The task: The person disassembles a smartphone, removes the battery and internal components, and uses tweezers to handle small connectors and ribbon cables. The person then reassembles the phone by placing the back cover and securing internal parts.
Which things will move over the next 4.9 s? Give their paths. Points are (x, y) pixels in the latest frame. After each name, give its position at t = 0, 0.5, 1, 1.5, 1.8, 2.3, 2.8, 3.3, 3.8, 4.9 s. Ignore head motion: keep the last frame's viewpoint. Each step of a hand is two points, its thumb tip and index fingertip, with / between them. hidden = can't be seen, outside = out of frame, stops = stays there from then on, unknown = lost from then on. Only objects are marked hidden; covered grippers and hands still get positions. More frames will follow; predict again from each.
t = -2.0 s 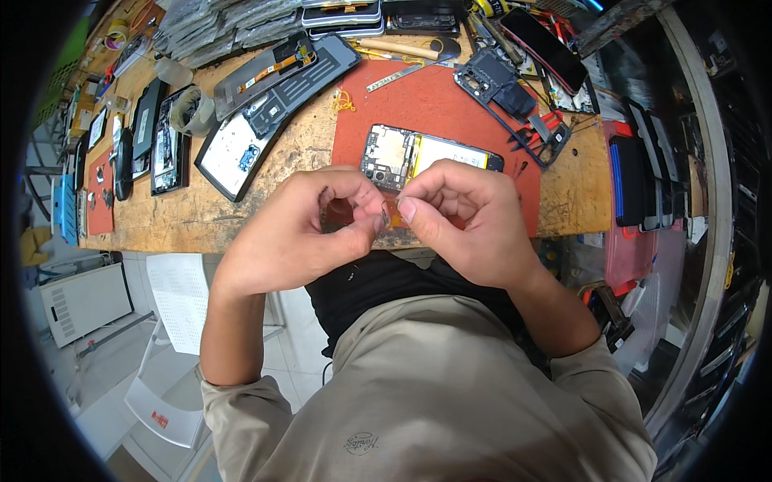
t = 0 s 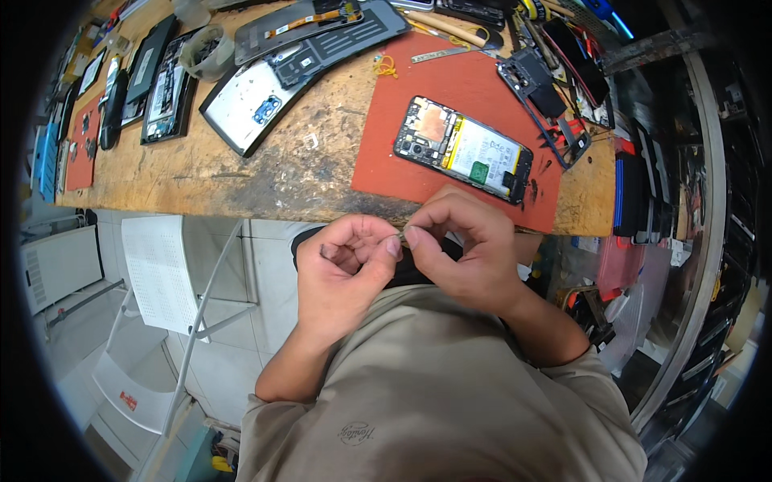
small orange flex cable: (402, 240) (405, 245) (407, 244) (408, 242) (407, 241) (375, 243) (351, 229) (344, 227) (344, 228) (369, 225)
flat razor blade: hidden hidden (569, 132) (569, 132) (569, 132) (569, 132) (562, 132) (554, 132) (546, 132) (567, 142)
metal tweezers: hidden hidden hidden hidden hidden hidden (599, 151) (583, 169) hidden hidden
left hand: (393, 243)/(394, 234) (381, 243)/(380, 239) (384, 245)/(382, 238) (383, 243)/(382, 238) (382, 242)/(381, 237) (350, 241)/(349, 239) (331, 234)/(337, 234) (322, 232)/(327, 237) (323, 231)/(325, 237) (352, 231)/(358, 234)
right hand: (407, 236)/(412, 231) (430, 237)/(431, 212) (488, 196)/(496, 149) (503, 177)/(503, 142) (502, 179)/(502, 141) (506, 194)/(518, 159) (606, 159)/(608, 151) (583, 164)/(586, 151) (551, 132)/(551, 124) (573, 155)/(573, 138)

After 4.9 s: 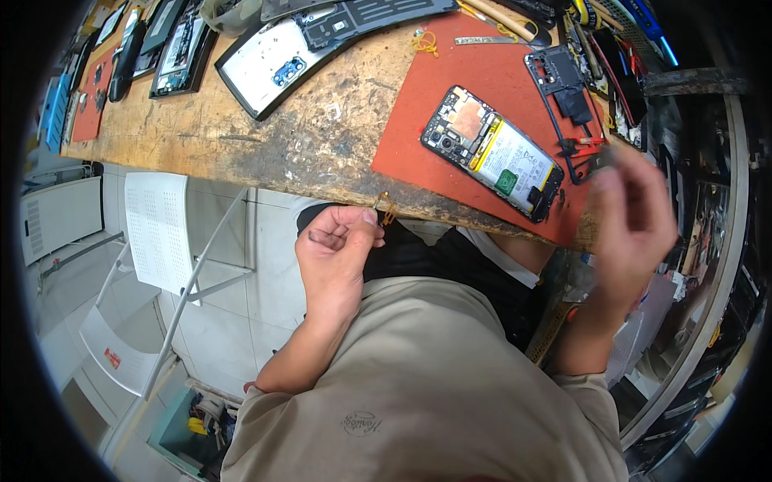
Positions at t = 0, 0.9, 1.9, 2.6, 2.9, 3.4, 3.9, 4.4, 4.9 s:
small orange flex cable: (385, 210) (384, 219) (386, 221) (404, 168) stops
flat razor blade: (607, 158) (372, 198) (375, 200) (446, 180) (446, 179) (455, 183) stops
left hand: (365, 213)/(370, 217) (375, 215)/(380, 218) (373, 210)/(378, 215) (379, 161)/(378, 153) (268, 150)/(267, 150) unknown
right hand: (608, 172)/(610, 154) (403, 214)/(395, 203) (403, 205)/(399, 202) (458, 194)/(459, 174) (463, 202)/(464, 177) (541, 211)/(544, 204) (530, 217)/(533, 210) (527, 208)/(532, 206) (522, 205)/(528, 205)

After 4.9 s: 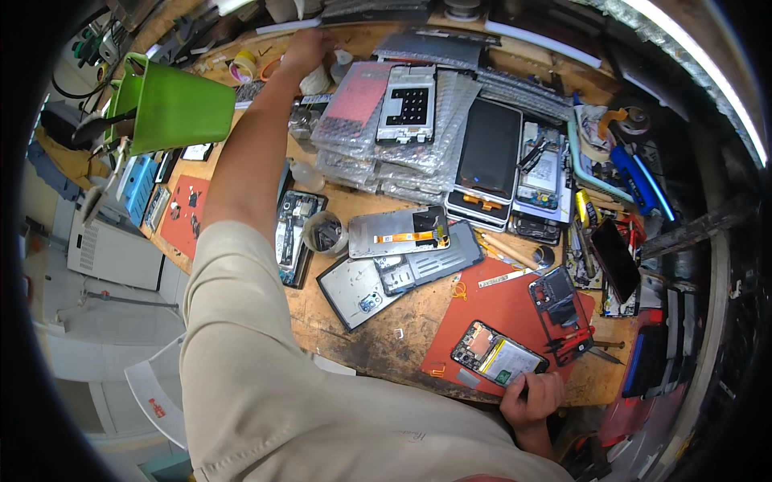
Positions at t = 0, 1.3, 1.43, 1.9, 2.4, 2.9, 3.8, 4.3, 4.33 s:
small white glue bottle: hidden (421, 378) (416, 380) (422, 381) (420, 356) hidden hidden hidden hidden
left hand: (336, 46)/(335, 42) (370, 370)/(377, 362) (363, 365)/(372, 356) (374, 377)/(378, 365) (369, 348)/(381, 345) (318, 59)/(317, 57) (407, 349)/(406, 347) (371, 345)/(366, 349) (361, 345)/(357, 349)
right hand: (524, 376)/(527, 377) (407, 383)/(408, 373) (407, 379)/(409, 370) (411, 381)/(406, 371) (407, 360)/(411, 339) (507, 384)/(515, 383) (529, 392)/(536, 390) (605, 360)/(614, 352) (606, 357)/(615, 348)

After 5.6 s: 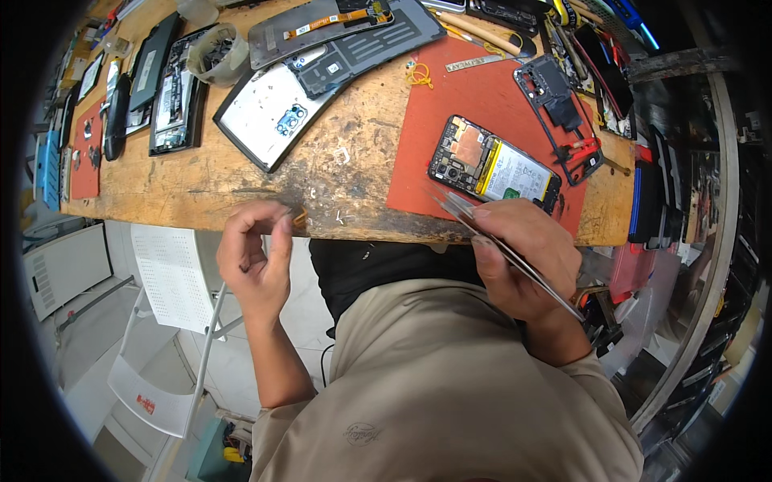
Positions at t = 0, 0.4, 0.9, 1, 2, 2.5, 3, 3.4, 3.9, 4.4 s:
small orange flex cable: (298, 218) (300, 223) (292, 220) (294, 221) (294, 230) (291, 228) (292, 228) (315, 239) (329, 252) (331, 252)
metal tweezers: (511, 257) (508, 258) (499, 231) (502, 229) (594, 158) (575, 143) (575, 154) (424, 282) (411, 290) (430, 251)
left hand: (284, 220)/(278, 214) (285, 221)/(281, 220) (274, 222)/(276, 217) (274, 222)/(275, 217) (271, 222)/(271, 221) (265, 221)/(266, 220) (266, 221)/(269, 219) (304, 227)/(298, 226) (321, 241)/(313, 234) (323, 238)/(317, 232)
right hand: (472, 238)/(484, 216) (466, 229)/(471, 214) (470, 206)/(478, 184) (471, 204)/(479, 182) (554, 140)/(555, 129) (537, 133)/(538, 123) (536, 143)/(539, 132) (404, 263)/(394, 246) (400, 274)/(384, 255) (397, 247)/(390, 227)

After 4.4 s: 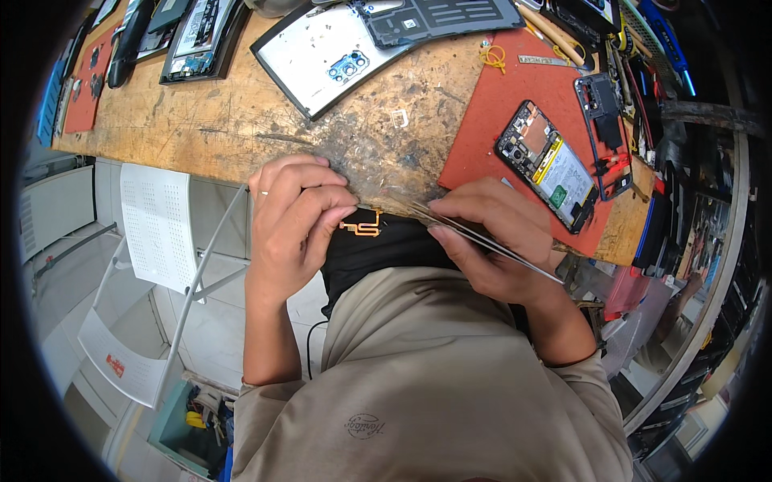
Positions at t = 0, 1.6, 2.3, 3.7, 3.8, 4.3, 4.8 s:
metal tweezers: (482, 240) (481, 242) (481, 242) (457, 260) (457, 260) (464, 258) (495, 240)
right hand: (436, 230)/(438, 207) (435, 230)/(438, 208) (436, 231)/(437, 209) (415, 246)/(411, 222) (416, 246)/(412, 222) (419, 245)/(420, 220) (435, 228)/(435, 203)

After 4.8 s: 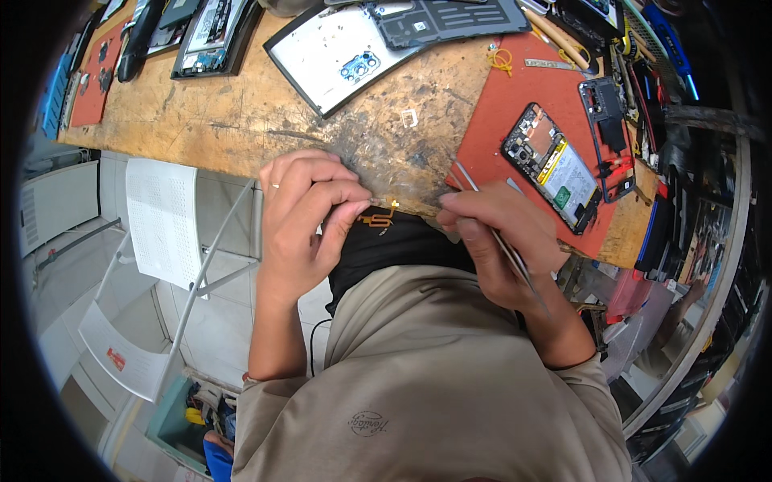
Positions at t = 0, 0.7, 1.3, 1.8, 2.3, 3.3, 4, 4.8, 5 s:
small orange flex cable: (381, 214) (433, 229) (437, 232) (437, 230) (438, 230) (441, 233) (447, 244) (468, 236) (488, 240)
metal tweezers: (501, 239) (499, 243) (499, 247) (499, 246) (498, 247) (500, 253) (516, 258) (647, 209) (647, 209)
left hand: (365, 205)/(362, 195) (420, 224)/(416, 212) (422, 226)/(420, 214) (424, 228)/(418, 215) (423, 229)/(417, 216) (429, 233)/(421, 221) (426, 235)/(427, 220) (462, 225)/(457, 215) (480, 229)/(480, 221)
right hand: (442, 226)/(443, 201) (446, 231)/(452, 217) (453, 228)/(455, 220) (450, 231)/(459, 223) (449, 231)/(459, 223) (453, 233)/(460, 225) (467, 230)/(461, 201) (638, 208)/(646, 190) (601, 219)/(605, 212)

